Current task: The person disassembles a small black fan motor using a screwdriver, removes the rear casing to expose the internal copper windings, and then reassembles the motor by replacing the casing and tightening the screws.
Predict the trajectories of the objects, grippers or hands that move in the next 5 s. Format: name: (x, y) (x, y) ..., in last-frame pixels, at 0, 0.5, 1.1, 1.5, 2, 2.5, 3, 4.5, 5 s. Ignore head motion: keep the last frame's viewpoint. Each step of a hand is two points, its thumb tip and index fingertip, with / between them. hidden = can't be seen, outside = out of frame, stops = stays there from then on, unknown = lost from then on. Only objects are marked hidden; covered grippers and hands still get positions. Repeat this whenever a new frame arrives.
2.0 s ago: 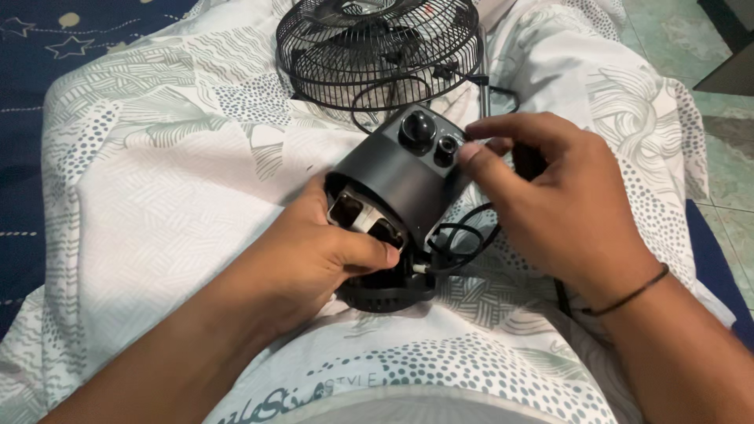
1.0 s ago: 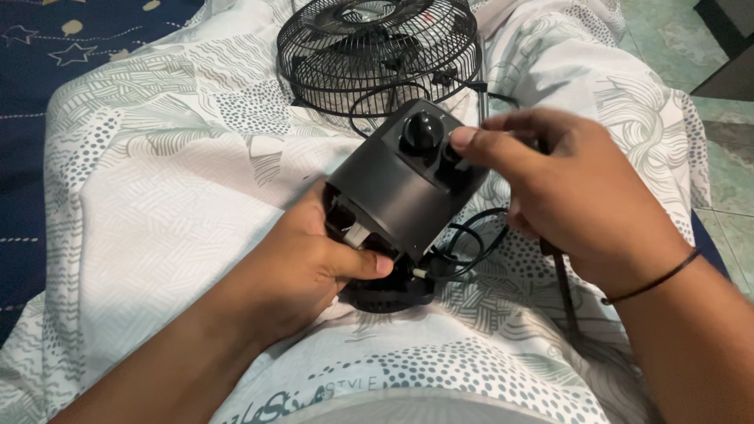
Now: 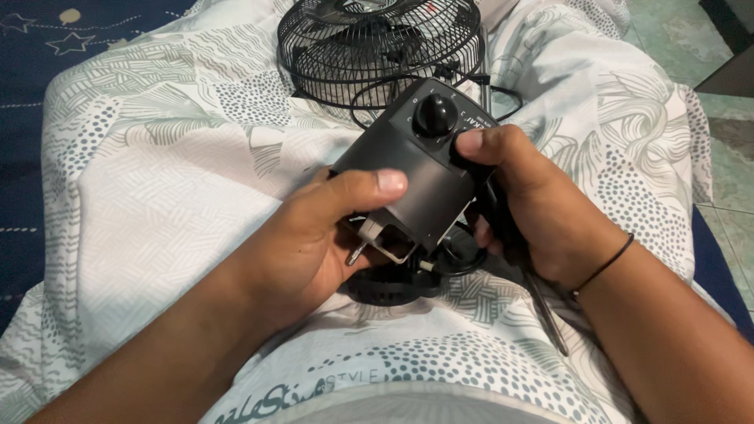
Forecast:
black fan motor: (418, 171) (413, 173) (385, 232) (387, 228) (387, 224) (418, 191) (459, 126) (385, 119) (381, 117)
black-handled screwdriver: (516, 247) (502, 252) (503, 283) (504, 276) (508, 265) (514, 250) (500, 214) (554, 155) (552, 139)
left hand: (392, 182)/(433, 176) (399, 164)/(434, 186) (387, 244)/(344, 178) (387, 223)/(404, 173) (406, 202)/(408, 178) (415, 115)/(433, 175) (439, 196)/(386, 123) (314, 213)/(352, 153) (306, 206)/(356, 143)
right hand: (478, 139)/(456, 187) (458, 168)/(440, 171) (431, 212)/(413, 215) (430, 200)/(427, 223) (435, 183)/(435, 216) (477, 116)/(447, 188) (540, 79)/(483, 147) (436, 169)/(487, 55) (394, 206)/(474, 16)

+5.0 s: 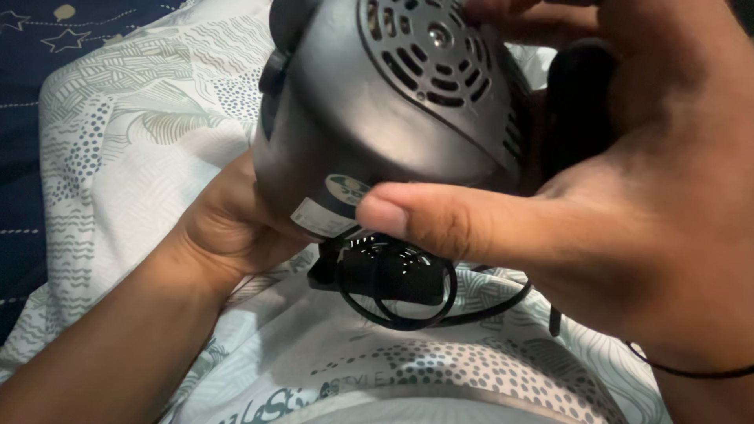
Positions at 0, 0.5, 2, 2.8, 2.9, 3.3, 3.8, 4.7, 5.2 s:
black fan motor: (383, 118) (382, 122) (398, 146) (322, 102) (310, 126) (343, 147) (346, 147) (373, 163) (370, 161)
black-handled screwdriver: (571, 147) (571, 147) (667, 7) (598, 64) (532, 118) (521, 179) (520, 172) (530, 192) (521, 199)
left hand: (307, 211)/(360, 142) (298, 208)/(349, 148) (310, 235)/(369, 157) (235, 154)/(304, 117) (234, 150)/(301, 120) (266, 165)/(320, 145) (271, 163)/(324, 142) (304, 167)/(355, 150) (304, 165)/(353, 146)
right hand: (395, 217)/(483, 7) (395, 224)/(490, 27) (726, 23)/(715, 31) (662, 46)/(699, 30) (572, 106)/(597, 91) (526, 193)/(532, 180) (528, 185)/(534, 168) (537, 202)/(540, 203) (508, 215)/(514, 189)

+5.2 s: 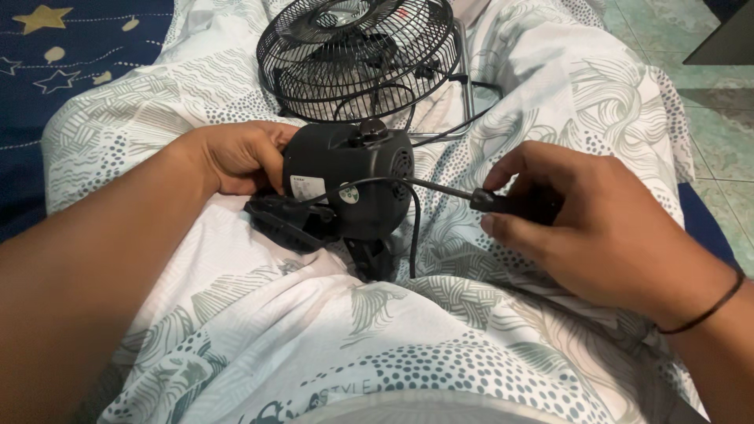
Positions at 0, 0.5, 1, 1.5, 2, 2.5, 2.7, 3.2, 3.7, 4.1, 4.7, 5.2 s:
right hand: (474, 218)/(479, 193) (491, 204)/(498, 196) (495, 204)/(515, 213) (504, 205)/(529, 217) (470, 211)/(501, 208) (476, 204)/(502, 197) (494, 201)/(526, 227) (474, 206)/(495, 196) (472, 222)/(485, 195) (480, 213)/(507, 213) (482, 220)/(490, 205) (499, 202)/(524, 222)

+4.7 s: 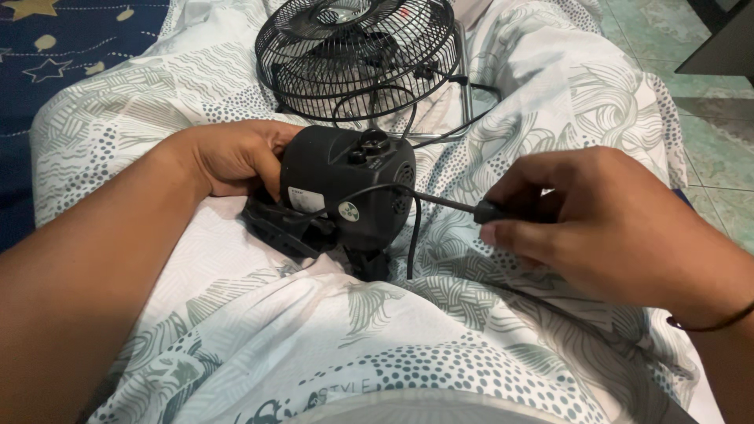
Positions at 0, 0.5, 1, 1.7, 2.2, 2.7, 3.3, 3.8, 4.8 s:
black fan motor: (348, 186) (345, 185) (344, 185) (346, 185) (348, 177) (353, 170) (352, 176) (355, 172) (362, 166)
black-handled screwdriver: (487, 213) (487, 205) (487, 203) (485, 204) (501, 204) (499, 197) (482, 163) (473, 98) (437, 185)
left hand: (283, 197)/(333, 170) (283, 197)/(333, 171) (283, 197)/(333, 168) (283, 199)/(332, 169) (281, 194)/(337, 148) (288, 187)/(334, 133) (292, 205)/(323, 157) (294, 201)/(318, 169) (298, 196)/(326, 152)
right hand: (481, 224)/(487, 210) (497, 207)/(520, 227) (506, 206)/(527, 228) (454, 217)/(472, 187) (476, 212)/(503, 210) (485, 216)/(508, 217) (492, 183)/(503, 160) (489, 70)/(490, 64) (398, 186)/(398, 143)

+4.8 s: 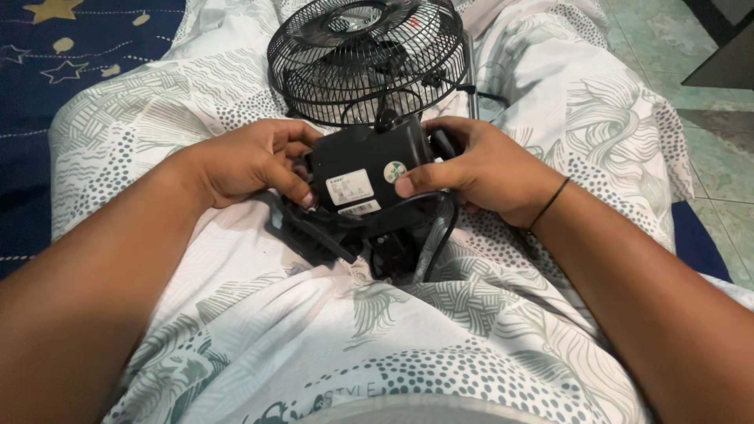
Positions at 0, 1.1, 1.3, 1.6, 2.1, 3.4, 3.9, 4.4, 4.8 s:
black fan motor: (370, 168) (391, 145) (377, 162) (371, 154) (380, 158) (375, 165) (383, 168) (389, 170) (384, 165)
black-handled screwdriver: (445, 188) (481, 183) (470, 187) (472, 208) (462, 228) (477, 216) (488, 110) (482, 119) (460, 81)
left hand: (306, 198)/(334, 154) (339, 85)/(393, 150) (364, 125)/(386, 165) (323, 129)/(386, 141) (349, 121)/(392, 161) (365, 189)/(377, 118) (374, 185)/(390, 121) (377, 186)/(395, 123) (370, 176)/(393, 118)
right hand: (406, 189)/(406, 146) (389, 145)/(446, 134) (395, 154)/(415, 135) (416, 138)/(409, 146) (420, 133)/(405, 191) (424, 152)/(416, 157) (502, 86)/(560, 54) (493, 101)/(554, 65) (471, 83)/outside

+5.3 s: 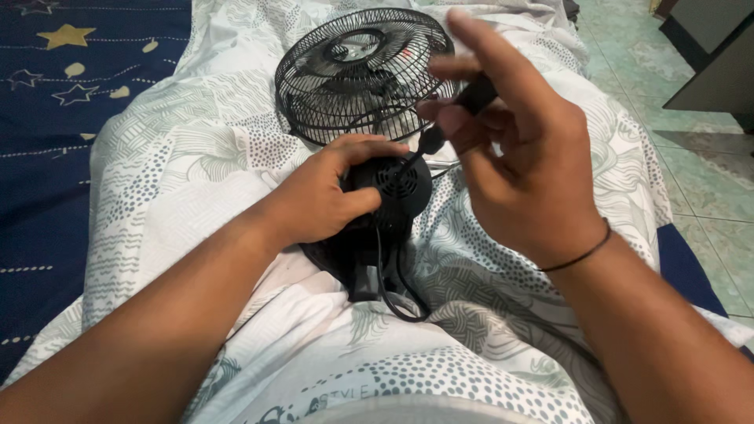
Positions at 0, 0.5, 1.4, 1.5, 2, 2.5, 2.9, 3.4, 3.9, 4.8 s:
black-handled screwdriver: (448, 122) (438, 135) (449, 151) (452, 150) (463, 147) (456, 152) (455, 149) (466, 157) (455, 152) (460, 147)
left hand: (376, 197)/(403, 157) (371, 198)/(399, 156) (376, 214)/(404, 153) (379, 241)/(401, 151) (382, 248)/(401, 136) (398, 257)/(403, 155) (399, 241)/(403, 152) (401, 239)/(399, 139) (399, 236)/(389, 141) (399, 242)/(392, 148)
right hand: (447, 121)/(462, 41) (424, 120)/(440, 53) (447, 136)/(477, 109) (453, 142)/(477, 105) (443, 141)/(478, 102) (452, 131)/(481, 105) (460, 135)/(487, 87) (484, 120)/(498, 96) (468, 148)/(497, 87) (473, 119)/(491, 83)

